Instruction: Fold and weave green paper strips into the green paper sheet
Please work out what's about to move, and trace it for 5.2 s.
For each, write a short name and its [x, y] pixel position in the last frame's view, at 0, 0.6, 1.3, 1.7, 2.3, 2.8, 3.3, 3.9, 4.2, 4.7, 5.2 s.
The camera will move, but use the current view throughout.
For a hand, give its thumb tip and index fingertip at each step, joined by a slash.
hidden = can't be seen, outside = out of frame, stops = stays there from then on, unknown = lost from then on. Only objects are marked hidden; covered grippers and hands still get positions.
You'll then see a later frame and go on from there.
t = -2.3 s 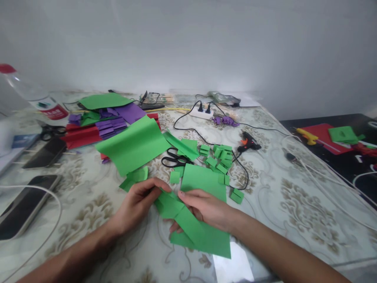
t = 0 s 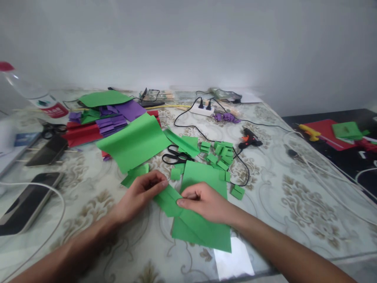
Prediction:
green folded paper strip: [179, 209] [182, 213] [175, 192] [173, 198] [173, 203] [172, 205] [174, 203] [173, 206] [174, 206] [171, 205] [169, 198]
left hand: [170, 182]/[166, 188] [172, 185]/[169, 198] [179, 195]/[170, 199] [176, 199]/[168, 204] [174, 198]/[172, 199] [172, 200]/[172, 201] [171, 197]/[173, 196] [172, 199]/[170, 205] [174, 199]/[173, 207] [173, 197]/[167, 207] [170, 189]/[166, 199]
right hand: [172, 202]/[195, 206] [172, 199]/[188, 209] [184, 177]/[191, 183] [177, 194]/[182, 187] [182, 195]/[177, 193] [189, 192]/[180, 191] [177, 198]/[177, 198] [177, 198]/[176, 200] [175, 198]/[177, 200] [177, 188]/[183, 192] [188, 170]/[187, 182]

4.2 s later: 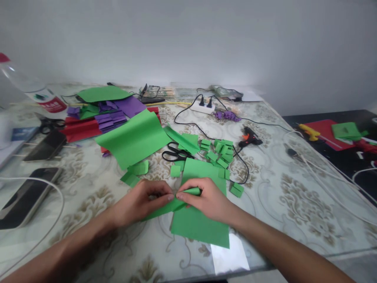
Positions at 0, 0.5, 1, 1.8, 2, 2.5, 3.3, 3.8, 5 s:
green folded paper strip: [173, 203] [171, 201] [169, 195] [177, 197] [177, 197] [178, 207] [177, 202] [176, 205] [176, 206]
left hand: [174, 195]/[172, 203] [173, 194]/[166, 204] [170, 186]/[165, 196] [177, 189]/[167, 198] [177, 190]/[170, 194] [173, 190]/[172, 190] [166, 193]/[171, 187] [172, 192]/[172, 196] [173, 193]/[174, 195]
right hand: [175, 194]/[176, 197] [177, 185]/[183, 189] [188, 167]/[186, 179] [172, 192]/[182, 188] [173, 192]/[182, 188] [178, 191]/[177, 188] [174, 191]/[178, 193] [175, 194]/[176, 192] [179, 193]/[178, 193]

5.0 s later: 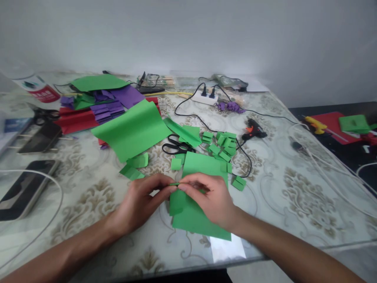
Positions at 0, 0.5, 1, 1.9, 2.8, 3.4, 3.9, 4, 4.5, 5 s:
green folded paper strip: [177, 200] [176, 200] [176, 199] [179, 198] [175, 192] [174, 196] [179, 183] [179, 182] [180, 181] [185, 172]
left hand: [174, 187]/[175, 189] [173, 187]/[174, 189] [172, 186]/[173, 188] [173, 186]/[175, 189] [170, 178]/[169, 184] [172, 179]/[172, 184] [170, 175]/[170, 175] [170, 176]/[172, 174] [171, 176]/[172, 175] [177, 183]/[174, 178]
right hand: [179, 186]/[178, 187] [178, 186]/[177, 185] [177, 188]/[176, 184] [179, 184]/[177, 187] [170, 193]/[191, 201] [173, 198]/[197, 202] [178, 182]/[179, 187] [178, 181]/[179, 184] [179, 179]/[182, 179] [179, 178]/[190, 166]

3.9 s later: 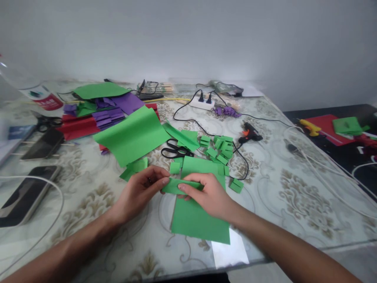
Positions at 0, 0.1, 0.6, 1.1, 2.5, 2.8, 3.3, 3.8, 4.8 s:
green folded paper strip: [177, 186] [178, 185] [178, 184] [183, 175] stops
left hand: [169, 178]/[169, 178] [169, 179]/[171, 178] [170, 179]/[171, 179] [176, 187]/[173, 181] [176, 190]/[174, 192] stops
right hand: [177, 185]/[178, 190] [176, 184]/[178, 188] [178, 182]/[180, 182] [177, 182]/[188, 170] [173, 184]/[188, 192] stops

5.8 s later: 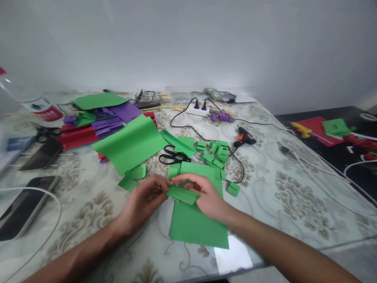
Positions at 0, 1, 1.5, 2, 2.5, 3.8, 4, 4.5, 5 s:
green folded paper strip: [181, 194] [173, 209] [174, 195] [174, 205] [168, 196] [171, 188] stops
right hand: [176, 191]/[173, 183] [176, 195]/[169, 188] [172, 192]/[175, 193] [178, 193]/[172, 187] [174, 193]/[174, 188] [173, 189]/[179, 185] [173, 190]/[179, 185] stops

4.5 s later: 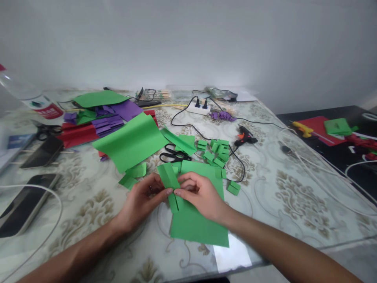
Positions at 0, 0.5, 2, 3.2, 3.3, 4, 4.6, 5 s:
green folded paper strip: [172, 186] [171, 186] [168, 191] [172, 187] [173, 187] [175, 205] [178, 207] [175, 207]
left hand: [172, 190]/[167, 190] [172, 191]/[170, 185] [176, 201]/[175, 187] [173, 195]/[174, 187] [173, 194]/[173, 188] [163, 191]/[171, 193] [164, 208]/[183, 205] [162, 210]/[175, 215]
right hand: [171, 192]/[177, 183] [172, 192]/[177, 183] [173, 192]/[177, 184] [173, 191]/[177, 183] [174, 191]/[177, 182] [180, 190]/[173, 182] stops

